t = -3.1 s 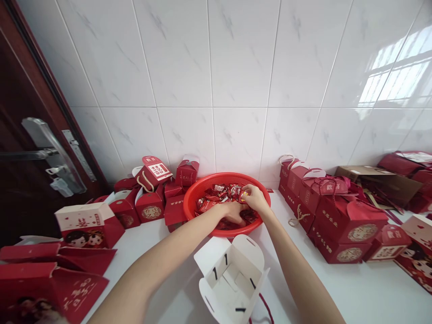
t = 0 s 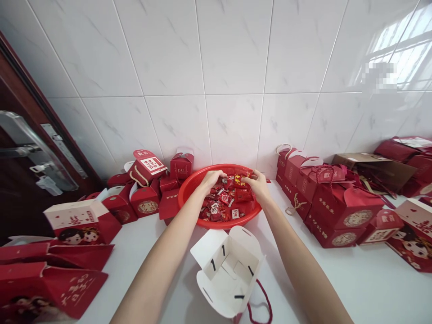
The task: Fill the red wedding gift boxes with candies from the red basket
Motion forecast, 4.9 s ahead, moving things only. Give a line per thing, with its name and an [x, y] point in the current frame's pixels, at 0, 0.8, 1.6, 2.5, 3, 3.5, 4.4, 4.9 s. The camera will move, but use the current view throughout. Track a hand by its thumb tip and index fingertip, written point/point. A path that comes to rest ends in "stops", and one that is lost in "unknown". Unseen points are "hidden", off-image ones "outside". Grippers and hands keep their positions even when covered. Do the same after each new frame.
bunch of red and gold candy packets: [242, 183] [246, 175] [240, 182] [238, 184] [238, 183] [246, 175] stops
red and white candy packet: hidden [227, 180] [227, 176] [226, 180] [228, 180] [230, 185] [231, 189] [231, 191]
left hand: [225, 174]/[227, 178] [234, 177]/[231, 180] [234, 172]/[232, 169] [233, 168]/[227, 175] [236, 170]/[226, 177] [237, 175]/[231, 179] [241, 177]/[240, 179] [240, 182]/[238, 183]
right hand: [242, 178]/[244, 174] [247, 172]/[250, 171] [240, 173]/[237, 176] [231, 177]/[234, 186] [234, 177]/[235, 182] [246, 174]/[252, 160] [245, 165]/[245, 170] [246, 166]/[246, 171]

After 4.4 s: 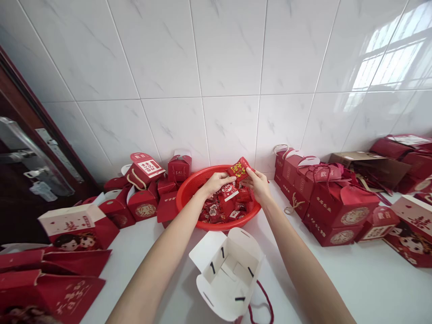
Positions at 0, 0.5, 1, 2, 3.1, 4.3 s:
left hand: [239, 178]/[238, 180] [238, 184]/[236, 184] [237, 179]/[235, 180] [214, 214]/[215, 210] [221, 206]/[222, 202] [222, 211]/[217, 212]

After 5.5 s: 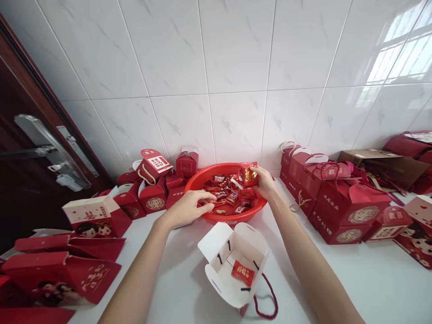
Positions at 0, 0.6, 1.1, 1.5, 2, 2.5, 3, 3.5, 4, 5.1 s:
red gift box with cord handles and white label: [235, 265] [235, 265] [235, 265] [235, 265] [240, 266] [235, 274] [231, 274] [228, 272] stops
bunch of red and gold candy packets: [248, 176] [248, 177] [248, 177] [248, 176] [243, 188] [230, 228] [228, 256] [226, 270] [226, 270] hidden
left hand: [213, 205]/[218, 202] [212, 215]/[215, 209] [232, 191]/[227, 191] [233, 192]/[227, 188] [231, 250]/[228, 259] [211, 271]/[219, 249] [205, 279]/[212, 247] [202, 282]/[212, 244] [202, 281]/[211, 248] [224, 266]/[227, 245]
right hand: [249, 168]/[249, 167] [247, 169]/[248, 169] [248, 169]/[249, 169] [248, 167]/[249, 168] [242, 179]/[242, 178] [229, 228]/[232, 233] [228, 248]/[227, 244] [235, 242]/[233, 241] [227, 254]/[222, 259] unknown

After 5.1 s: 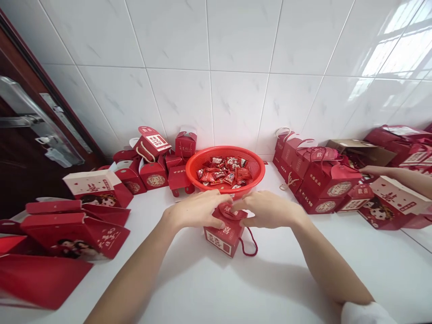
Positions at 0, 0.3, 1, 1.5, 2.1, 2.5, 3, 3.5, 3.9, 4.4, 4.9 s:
red gift box with cord handles and white label: [225, 230] [225, 231] [222, 229] [244, 220] [295, 189] [416, 233] [355, 219] [337, 217] [345, 218] stops
left hand: [225, 225]/[226, 211] [225, 229]/[223, 216] [225, 225]/[215, 213] [237, 193]/[246, 172] [228, 175]/[226, 165] [224, 179]/[221, 179] [223, 181]/[221, 182] [222, 181]/[221, 183] [222, 182]/[222, 184] [195, 154]/[197, 150] [187, 127]/[186, 129]

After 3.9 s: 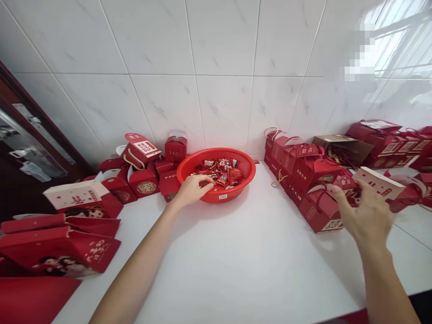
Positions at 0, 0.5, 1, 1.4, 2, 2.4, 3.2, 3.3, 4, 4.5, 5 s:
small red gift box with rounded flaps: [175, 148] [175, 148] [175, 148] [209, 172] [222, 217] [239, 227] [241, 237] [241, 238] [235, 233] [228, 227] [229, 220]
left hand: [213, 184]/[214, 186] [186, 158]/[187, 155] [176, 132]/[175, 134] [214, 159]/[203, 151] [216, 208]/[237, 186] [215, 228]/[235, 203] [224, 242]/[233, 212] [227, 242]/[239, 215] [234, 248]/[222, 230] [213, 243]/[204, 225] [220, 241]/[206, 229]
right hand: [331, 186]/[349, 182] [259, 209]/[253, 203] [245, 231]/[235, 227] [262, 192]/[256, 184] [245, 221]/[237, 204] [253, 224]/[241, 208] [254, 256]/[230, 213] [253, 257]/[227, 212] [250, 241]/[235, 198] [243, 243]/[226, 188] [249, 220]/[226, 187]

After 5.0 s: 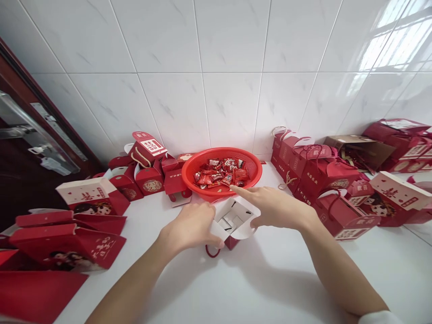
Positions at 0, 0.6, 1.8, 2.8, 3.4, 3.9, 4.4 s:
left hand: [224, 246]/[210, 231] [222, 188]/[212, 198] [229, 162]/[230, 153] [224, 152]/[223, 155] [233, 176]/[230, 170] [235, 162]/[231, 166] [234, 193]/[238, 182]
right hand: [254, 224]/[230, 189] [248, 186]/[239, 180] [229, 166]/[229, 157] [236, 155]/[235, 158] [240, 159]/[234, 157] [235, 156]/[235, 154] [239, 150]/[241, 154]

